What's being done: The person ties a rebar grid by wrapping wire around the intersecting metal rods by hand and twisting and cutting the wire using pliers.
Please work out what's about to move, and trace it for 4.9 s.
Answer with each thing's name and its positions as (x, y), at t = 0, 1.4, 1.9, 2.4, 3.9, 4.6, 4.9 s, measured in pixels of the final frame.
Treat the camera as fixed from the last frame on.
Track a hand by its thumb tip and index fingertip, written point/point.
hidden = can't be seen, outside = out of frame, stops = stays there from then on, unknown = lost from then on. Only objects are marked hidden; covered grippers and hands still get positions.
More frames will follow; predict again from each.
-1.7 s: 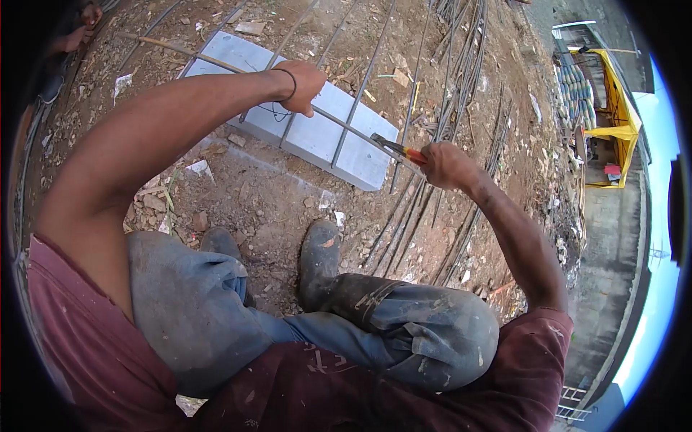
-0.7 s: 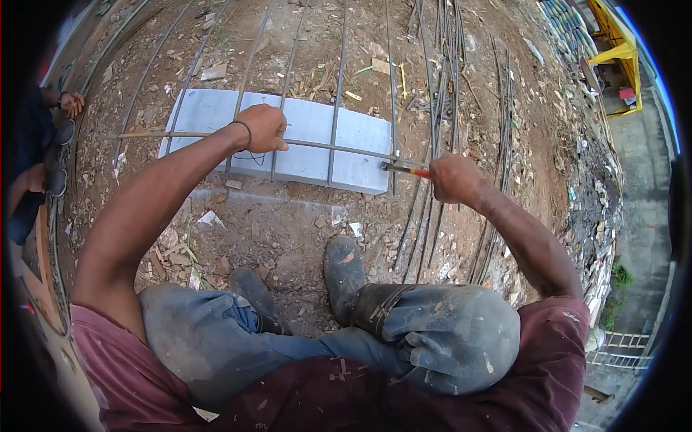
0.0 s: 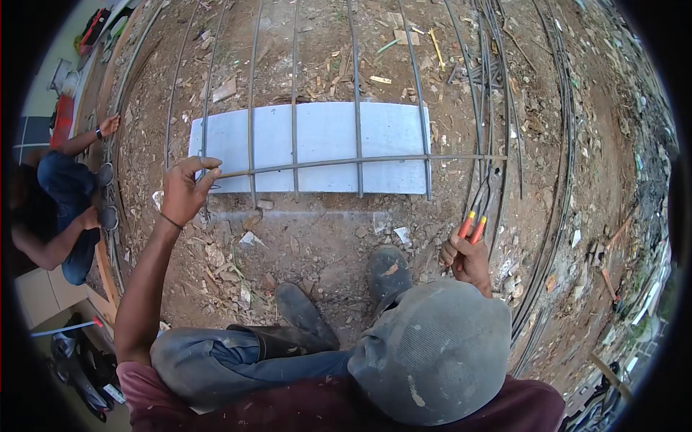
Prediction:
pliers with red and yellow handles: (476, 216) (358, 254) (360, 250) (364, 230) hidden (349, 246) (349, 246)
thin dark tie wire: (210, 186) (254, 241) (284, 247) (288, 247) hidden (289, 262) (302, 223)
left hand: (213, 166)/(212, 160) (249, 223)/(252, 230) (286, 233)/(286, 234) (284, 237)/(284, 241) (285, 227)/(294, 228) (274, 217)/(281, 218) (297, 210)/(304, 209)
right hand: (453, 235)/(454, 237) (366, 271)/(375, 263) (366, 269)/(369, 268) (367, 249)/(370, 247) (306, 235)/(291, 237) (312, 251)/(302, 240) (313, 231)/(307, 235)

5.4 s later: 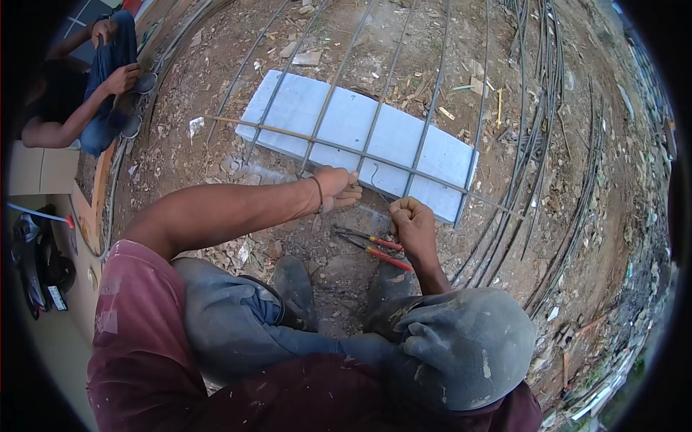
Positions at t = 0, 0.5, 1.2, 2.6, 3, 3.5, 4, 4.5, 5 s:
thin dark tie wire: (375, 184) (377, 183) (362, 175) (365, 167) (366, 178) (374, 177) (374, 182) (380, 176) (383, 177)
left hand: (358, 172)/(359, 180) (356, 161)/(358, 182) (364, 165)/(363, 177) (355, 148)/(363, 161) (358, 154)/(361, 157) (364, 158)/(371, 157) (365, 163)/(365, 155) (358, 170)/(364, 157) (354, 160)/(364, 159)
right hand: (394, 205)/(390, 210) (406, 194)/(409, 196) (373, 163)/(373, 167) (380, 166)/(377, 162) (377, 163)/(369, 162) (380, 160)/(374, 157) (385, 174)/(379, 168) (392, 162)/(382, 159) (365, 143)/(365, 143)

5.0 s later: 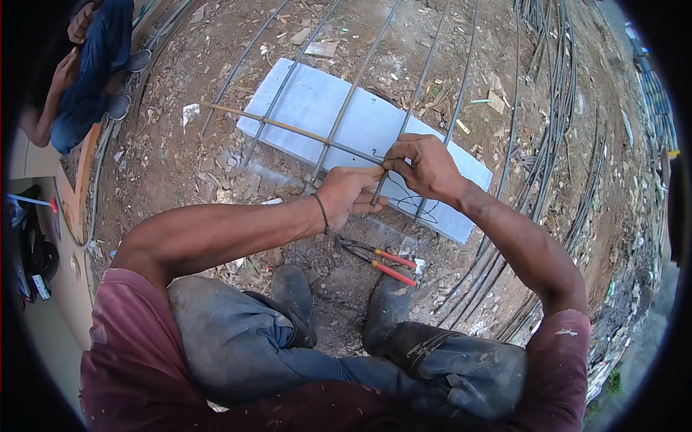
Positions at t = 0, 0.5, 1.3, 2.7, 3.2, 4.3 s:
thin dark tie wire: (405, 200) (407, 200) (413, 195) (414, 197) (405, 181) (402, 129)
left hand: (376, 177)/(383, 174) (392, 151)/(388, 169) (375, 154)/(386, 166) (379, 154)/(388, 163) (395, 159)/(392, 170) (397, 161)/(399, 171)
right hand: (393, 162)/(391, 161) (402, 161)/(406, 161) (391, 160)/(380, 154) (401, 172)/(400, 165) (413, 200)/(413, 191) (395, 165)/(408, 159)

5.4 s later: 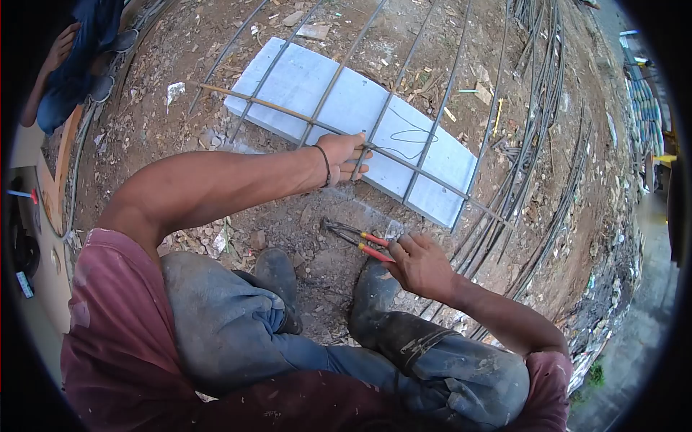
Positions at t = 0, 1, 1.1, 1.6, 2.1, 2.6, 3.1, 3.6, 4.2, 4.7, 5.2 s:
pliers with red and yellow handles: (362, 240) (361, 238) (361, 237) (362, 235) (362, 272) (370, 270) (448, 205) (462, 160) (442, 179) (417, 133) (414, 137)
thin dark tie wire: (404, 138) (404, 138) (404, 138) (404, 138) (404, 138) (404, 138) (404, 138) (404, 137) (396, 135) (390, 148) (391, 148)
left hand: (364, 133)/(367, 146) (366, 157)/(369, 151) (375, 146)/(377, 142) (353, 149)/(360, 135) (363, 148)/(370, 140) (362, 148)/(371, 142) (355, 141)/(361, 142) (383, 162)/(379, 144) (352, 149)/(364, 133) (355, 145)/(364, 141) (351, 145)/(363, 142)
right hand: (390, 268)/(392, 248) (368, 245)/(369, 233) (369, 241)/(368, 233) (371, 241)/(374, 237) (373, 280)/(374, 272) (377, 278)/(379, 268) (468, 210)/(455, 192) (479, 161)/(470, 138) (454, 182)/(447, 142) (432, 130)/(406, 93) (425, 132)/(407, 96)

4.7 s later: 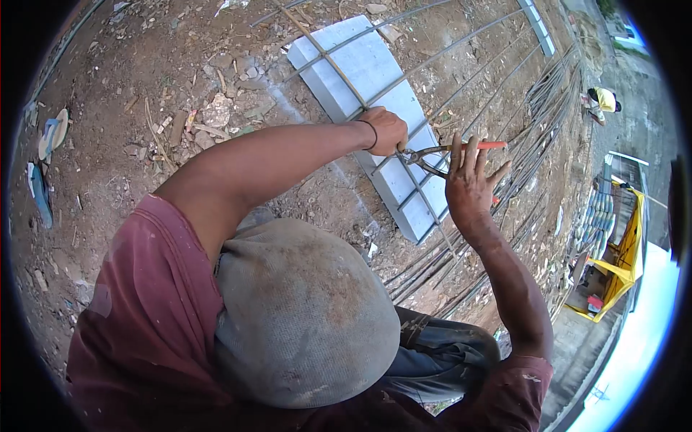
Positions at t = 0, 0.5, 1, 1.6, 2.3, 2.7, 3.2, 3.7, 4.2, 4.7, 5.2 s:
pliers with red and yellow handles: (452, 164) (450, 166) (449, 162) (438, 167) (436, 168) (441, 178) (442, 175) (441, 173) (442, 181) (438, 177) (441, 175)
thin dark tie wire: (413, 162) (413, 163) (415, 161) (417, 170) (415, 177) hidden hidden hidden (426, 160) (413, 156) (414, 158)
left hand: (390, 147)/(397, 147) (387, 145)/(396, 147) (384, 142)/(393, 145) (384, 142)/(395, 145) (381, 135)/(398, 137) (391, 181)/(398, 141) (435, 172)/(446, 135) (442, 179)/(435, 159) (402, 83)/(402, 66) (375, 83)/(377, 84) (368, 80)/(371, 85)
right hand: (463, 167)/(461, 133) (458, 167)/(461, 136) (457, 163)/(457, 130) (445, 176)/(454, 179) (446, 169)/(452, 158) (438, 162)/(446, 193) (449, 189)/(462, 178) (458, 187)/(472, 185) (442, 193)/(453, 200) (438, 190)/(451, 203) (448, 162)/(459, 191)

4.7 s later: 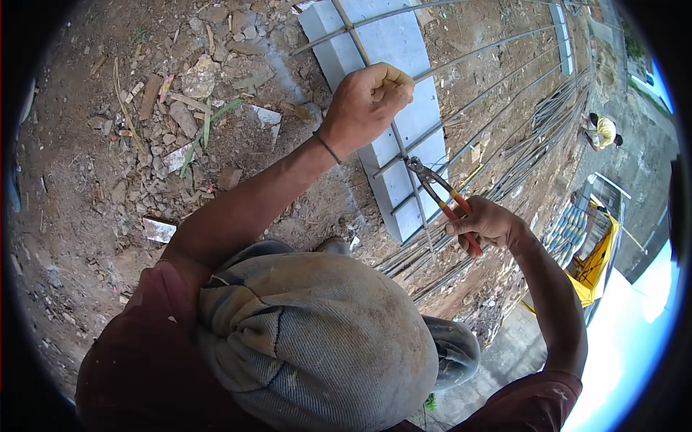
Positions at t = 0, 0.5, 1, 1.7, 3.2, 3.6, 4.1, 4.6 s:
pliers with red and yellow handles: (448, 202) (451, 199) (449, 194) (442, 233) (441, 276) (448, 284) stops
thin dark tie wire: (425, 168) (424, 171) (425, 164) (436, 188) (445, 173) (464, 198) (474, 207) (474, 218)
left hand: (413, 88)/(413, 86) (407, 83)/(406, 87) (403, 97)/(401, 98) (308, 150)/(311, 148) (442, 171)/(446, 155) (466, 190)/(458, 186) (471, 214)/(466, 213) (475, 237)/(474, 224)
right hand: (447, 220)/(455, 233) (463, 189)/(466, 223) (460, 196)/(467, 205) (419, 228)/(433, 221) (361, 257)/(361, 251) (383, 249)/(382, 240) (462, 223)/(459, 220) (463, 224)/(461, 223)

